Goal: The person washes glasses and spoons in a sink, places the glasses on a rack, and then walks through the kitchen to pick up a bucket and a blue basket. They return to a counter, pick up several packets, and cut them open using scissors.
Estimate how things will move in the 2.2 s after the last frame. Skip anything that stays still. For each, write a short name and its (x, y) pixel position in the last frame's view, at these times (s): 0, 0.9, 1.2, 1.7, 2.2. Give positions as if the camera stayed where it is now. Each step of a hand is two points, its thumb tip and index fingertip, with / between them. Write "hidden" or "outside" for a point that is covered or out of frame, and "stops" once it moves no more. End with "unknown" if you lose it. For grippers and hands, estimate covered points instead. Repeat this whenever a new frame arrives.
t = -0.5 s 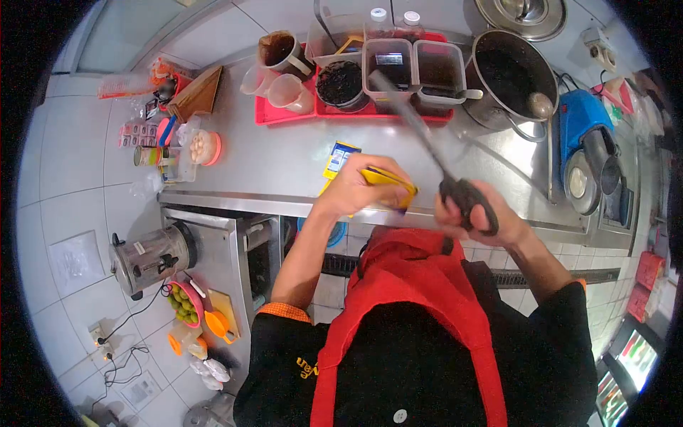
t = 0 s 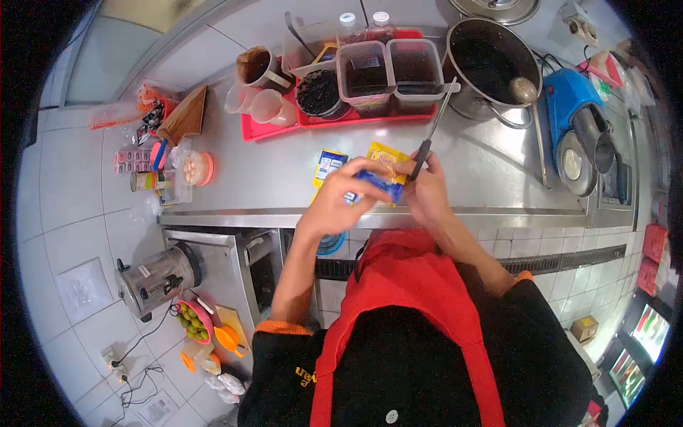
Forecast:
black-handled scissors: (429, 141) (416, 213) (411, 222) (398, 219) (327, 59)
yellow and blue packets: (384, 173) (364, 184) (354, 199) (361, 211) (315, 192)
left hand: (371, 196)/(385, 187) (350, 183)/(348, 160) (365, 209)/(368, 186) (371, 212)/(370, 205) (311, 178)/(317, 171)
right hand: (401, 161)/(412, 156) (472, 262)/(432, 237) (470, 262)/(429, 246) (436, 241)/(422, 248) (329, 68)/(344, 58)

